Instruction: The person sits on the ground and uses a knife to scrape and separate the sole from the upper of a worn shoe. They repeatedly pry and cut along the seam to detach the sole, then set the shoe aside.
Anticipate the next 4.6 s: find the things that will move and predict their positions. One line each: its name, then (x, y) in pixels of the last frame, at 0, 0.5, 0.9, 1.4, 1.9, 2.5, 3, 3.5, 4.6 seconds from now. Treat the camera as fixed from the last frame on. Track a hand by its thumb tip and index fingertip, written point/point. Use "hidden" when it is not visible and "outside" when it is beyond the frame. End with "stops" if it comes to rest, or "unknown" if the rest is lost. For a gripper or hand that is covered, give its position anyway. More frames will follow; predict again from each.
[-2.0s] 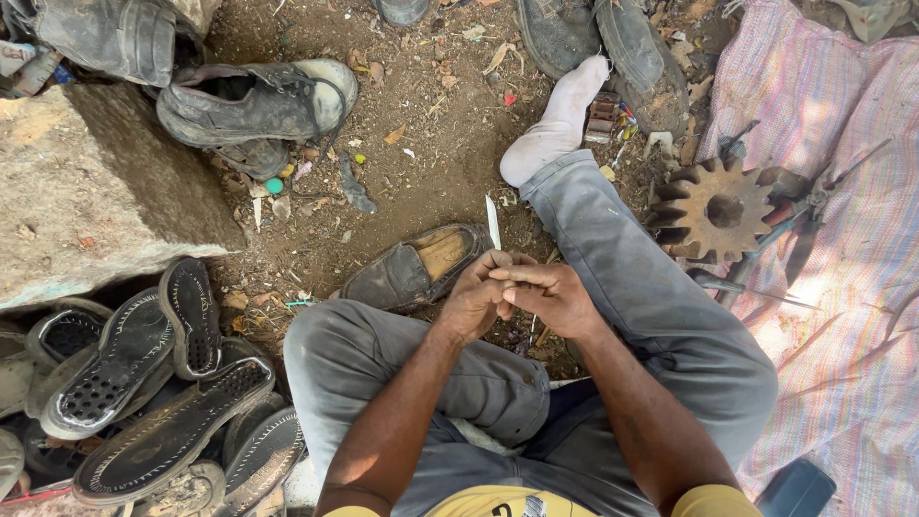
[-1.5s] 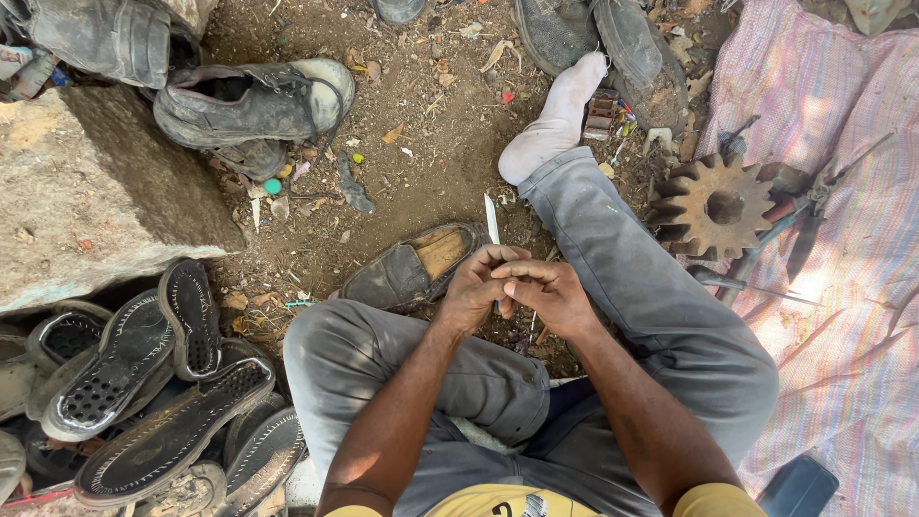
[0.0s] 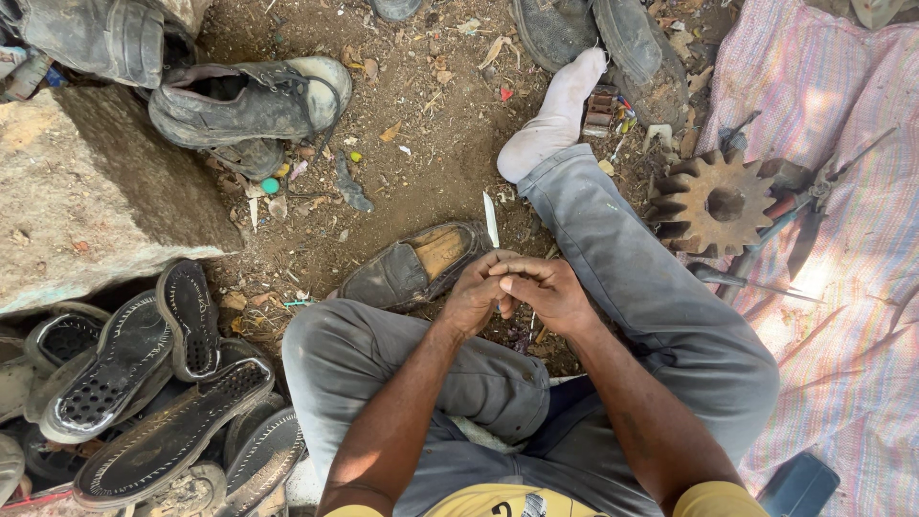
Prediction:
left hand: (513, 279)/(521, 262) (513, 274)/(519, 260) (510, 265)/(508, 260) (499, 281)/(498, 275) (498, 328)/(497, 319) (477, 315)/(509, 319) (476, 320)/(507, 326) (483, 302)/(516, 308) (455, 241)/(464, 242)
right hand: (506, 283)/(494, 274) (507, 279)/(494, 273) (508, 265)/(499, 263) (489, 312)/(494, 275) (474, 357)/(481, 324) (484, 344)/(482, 313) (493, 326)/(488, 307) (496, 319)/(491, 300) (516, 282)/(517, 272)

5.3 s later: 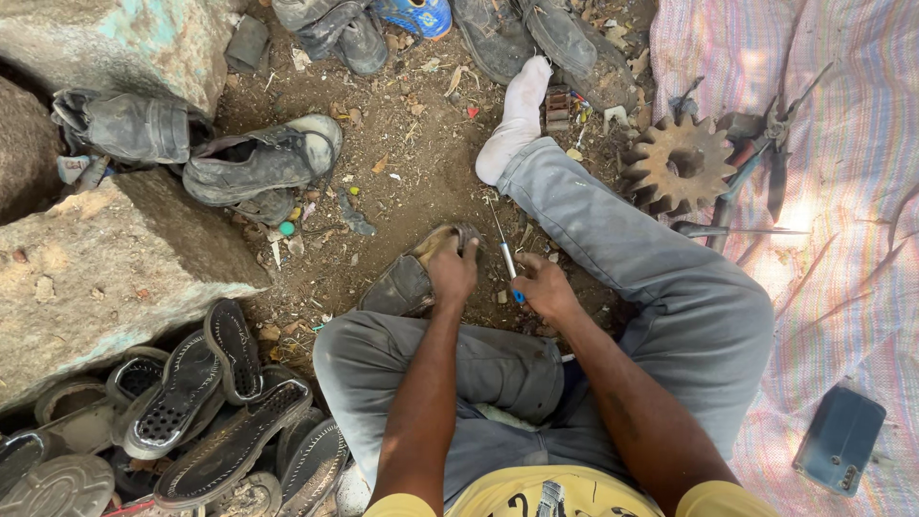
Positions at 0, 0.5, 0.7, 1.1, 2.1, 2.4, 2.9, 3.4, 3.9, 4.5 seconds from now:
knife with blue-tipped handle: (505, 251) (511, 243) (505, 246) (500, 248) (514, 232) (512, 234) (507, 235) (498, 236) stops
left hand: (477, 242)/(464, 245) (464, 237)/(457, 234) (463, 237)/(456, 236) (467, 241)/(465, 239) (485, 259)/(461, 215) (482, 251)/(453, 216) (468, 232)/(458, 224) (466, 225)/(454, 225) (463, 221)/(452, 220) (457, 218)/(444, 221)
right hand: (516, 284)/(520, 259) (507, 291)/(509, 279) (506, 292)/(511, 280) (502, 293)/(506, 279) (507, 273)/(509, 268) (505, 275)/(506, 270) (502, 277)/(504, 270) (495, 265)/(502, 269) (488, 270)/(495, 277) (488, 276)/(495, 259)

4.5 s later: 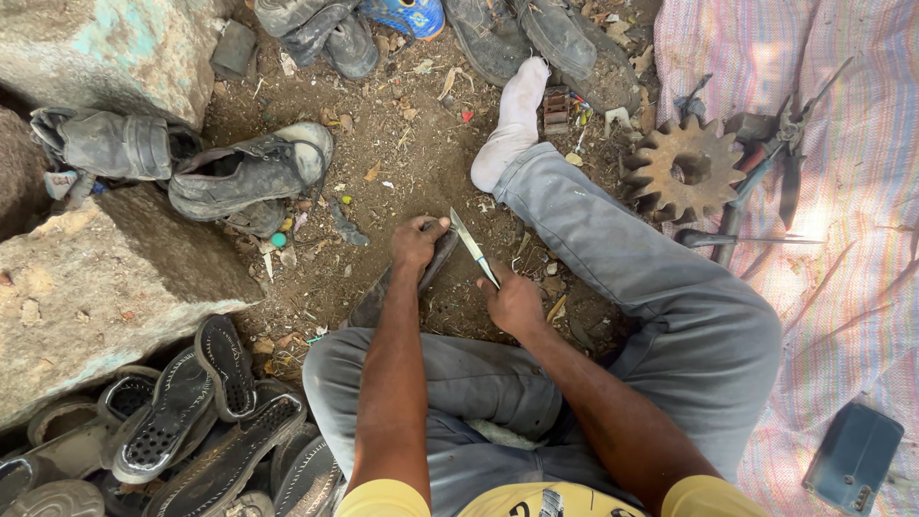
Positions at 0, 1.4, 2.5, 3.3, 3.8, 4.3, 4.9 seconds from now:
knife with blue-tipped handle: (478, 256) (478, 254) (485, 255) (501, 240) (495, 241) (496, 243) (481, 258)
left hand: (449, 222)/(437, 224) (446, 231)/(441, 229) (439, 240)/(428, 234) (461, 248)/(451, 247) (457, 239)/(450, 247) (430, 234)/(418, 242) (431, 240)/(429, 242)
right hand: (480, 283)/(488, 265) (487, 281)/(492, 260) (492, 276)/(494, 255) (503, 259)/(507, 242) (499, 263)/(505, 243) (498, 264)/(504, 246) (494, 276)/(498, 251)

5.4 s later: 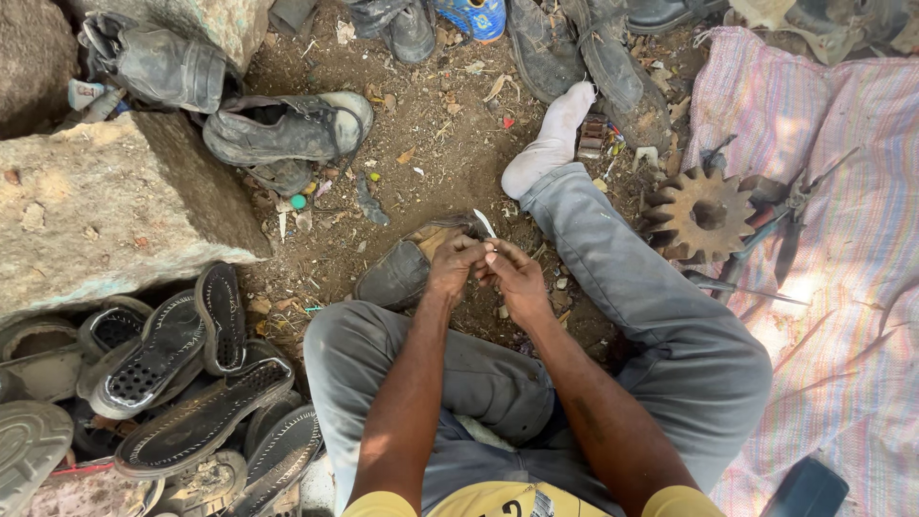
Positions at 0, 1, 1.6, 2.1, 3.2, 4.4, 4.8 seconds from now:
knife with blue-tipped handle: (490, 233) (490, 233) (490, 233) (490, 233) (490, 233) (537, 246) (528, 242)
worn dark loafer with tan insole: (411, 264) (411, 264) (411, 264) (411, 264) (411, 264) (435, 235) (440, 226)
left hand: (488, 244)/(480, 254) (482, 236)/(473, 247) (487, 240)/(479, 249) (484, 236)/(477, 244) (481, 234)/(475, 244) (451, 239)/(436, 212) (471, 252)/(439, 214)
right hand: (491, 257)/(484, 245) (518, 244)/(483, 241) (491, 246)/(486, 245) (491, 247)/(484, 242) (497, 242)/(486, 246) (539, 271)/(543, 255) (539, 274)/(534, 259)

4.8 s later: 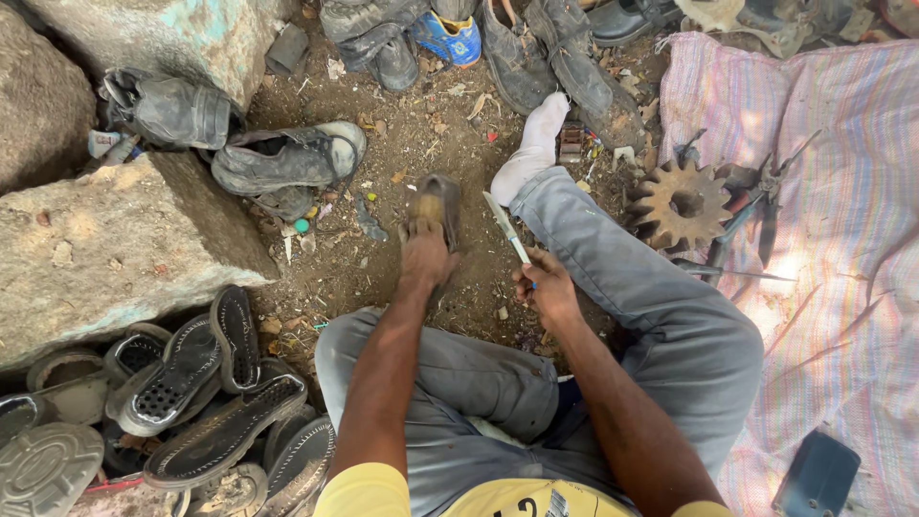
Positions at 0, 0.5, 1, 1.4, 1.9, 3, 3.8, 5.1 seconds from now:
knife with blue-tipped handle: (513, 237) (516, 248) (513, 236) (514, 234) (497, 230) (488, 228) (477, 248) (495, 291)
worn dark loafer with tan insole: (432, 233) (461, 221) (462, 213) (463, 211) (461, 212) (465, 216) stops
left hand: (463, 255)/(431, 223) (483, 230)/(488, 214) (484, 226)/(486, 218) (484, 240)/(474, 234) (481, 238)/(475, 231) (470, 231)/(465, 228) (451, 224)/(442, 224) (453, 219)/(448, 217)
right hand: (527, 266)/(521, 254) (530, 283)/(527, 259) (529, 266)/(531, 257) (531, 265)/(529, 240) (521, 275)/(513, 233) (498, 255)/(501, 239) (485, 278)/(484, 258) (501, 329)/(504, 301)

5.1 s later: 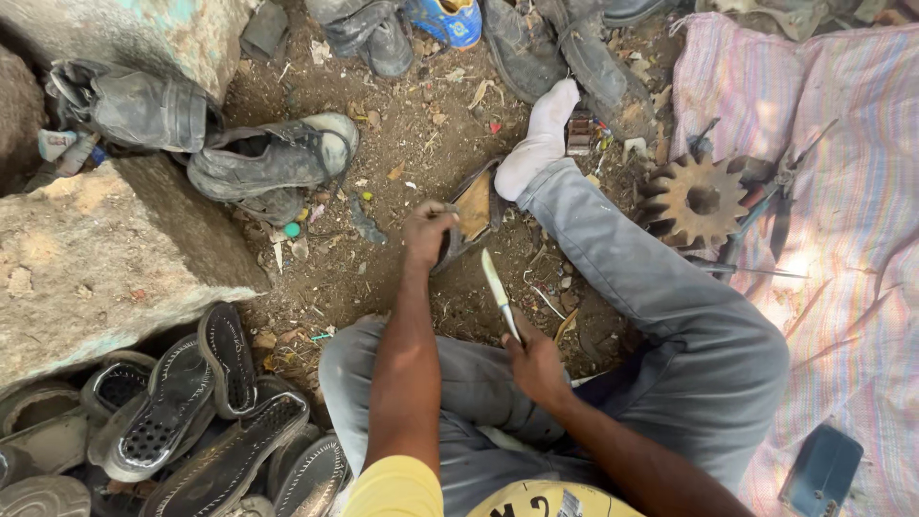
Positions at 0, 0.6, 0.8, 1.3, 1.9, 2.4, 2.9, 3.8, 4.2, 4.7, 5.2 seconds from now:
knife with blue-tipped handle: (501, 297) (527, 281) (525, 282) (502, 273) (500, 271) (497, 283) (501, 288) (506, 312) stops
worn dark loafer with tan insole: (465, 218) (472, 220) (472, 223) (481, 222) (477, 217) (483, 226) (485, 228) (499, 230) (501, 230) (498, 241) (502, 238)
left hand: (453, 216)/(447, 214) (472, 248)/(459, 267) (465, 248)/(459, 268) (470, 254)/(471, 272) (462, 250)/(466, 275) (455, 250)/(462, 278) (462, 249)/(465, 265) (459, 242)/(460, 267) (460, 240)/(461, 266) (445, 251)/(446, 257) (526, 295)/(490, 289)
right hand: (507, 336)/(510, 306) (534, 307)/(527, 298) (536, 310)/(538, 287) (509, 295)/(510, 269) (510, 292)/(507, 267) (506, 311)/(507, 285) (508, 309)/(505, 291) (504, 349)/(508, 317) (505, 345)/(516, 314) (509, 325)/(510, 303) (504, 327)/(503, 313)

